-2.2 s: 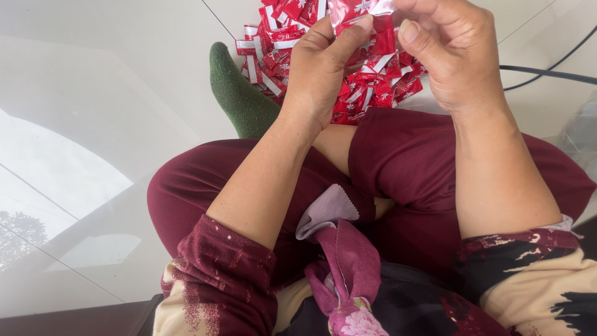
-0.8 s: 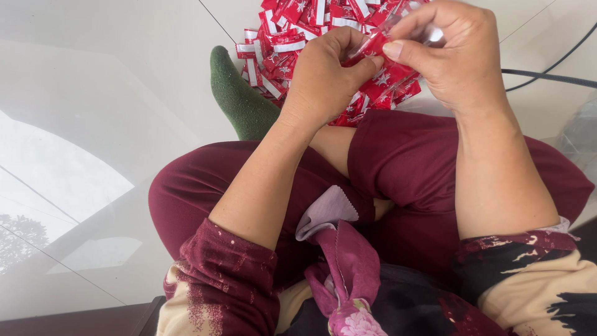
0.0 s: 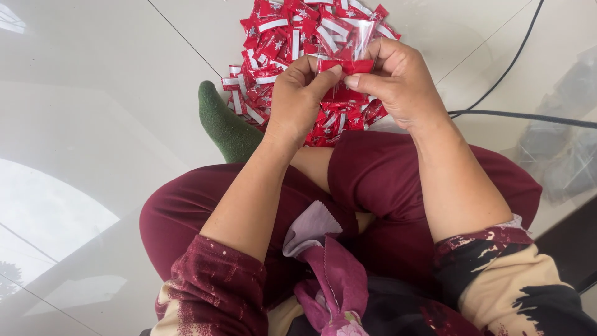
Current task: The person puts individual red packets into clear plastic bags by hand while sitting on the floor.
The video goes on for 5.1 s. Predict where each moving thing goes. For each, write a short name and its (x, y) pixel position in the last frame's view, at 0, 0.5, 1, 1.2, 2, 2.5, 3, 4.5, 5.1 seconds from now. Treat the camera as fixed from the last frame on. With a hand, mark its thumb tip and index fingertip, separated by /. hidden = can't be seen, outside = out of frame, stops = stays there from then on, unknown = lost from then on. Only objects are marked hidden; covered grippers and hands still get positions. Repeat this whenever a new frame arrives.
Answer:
left hand: (339, 68)/(329, 80) (342, 70)/(339, 78) (342, 71)/(341, 77) (344, 72)/(345, 73) (344, 72)/(340, 79) (343, 71)/(340, 77) (341, 66)/(339, 73) (341, 67)/(340, 69) (337, 66)/(336, 60)
right hand: (347, 82)/(354, 71) (352, 65)/(354, 65) (350, 72)/(354, 67) (349, 69)/(357, 68) (351, 71)/(356, 68) (348, 80)/(352, 75) (349, 74)/(343, 57) (339, 82)/(347, 76) (337, 86)/(334, 74)

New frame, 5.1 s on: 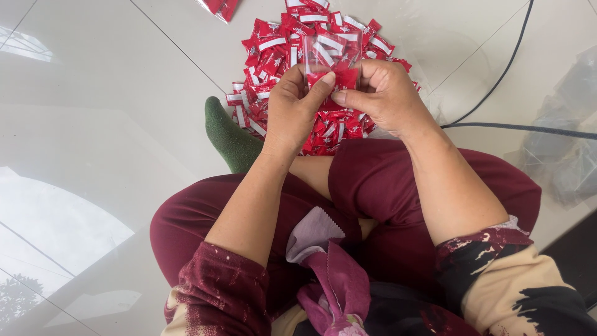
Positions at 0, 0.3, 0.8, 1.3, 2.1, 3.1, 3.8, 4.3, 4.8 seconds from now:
clear plastic bag with red packets: (333, 73) (330, 74) (331, 77) (331, 77) (334, 80) (335, 80) (344, 72) (345, 84) (344, 85)
left hand: (331, 77)/(330, 72) (328, 77)/(328, 78) (326, 82)/(326, 79) (326, 83)/(326, 81) (333, 81)/(332, 82) (331, 78)/(334, 83) (292, 65)/(289, 58) outside/(186, 15) outside/(209, 8)
right hand: (332, 96)/(329, 85) (331, 101)/(326, 83) (327, 103)/(328, 91) (324, 102)/(325, 92) (334, 96)/(327, 85) (338, 83)/(346, 89) (341, 84)/(346, 75) (343, 88)/(348, 83) (343, 89)/(349, 83)

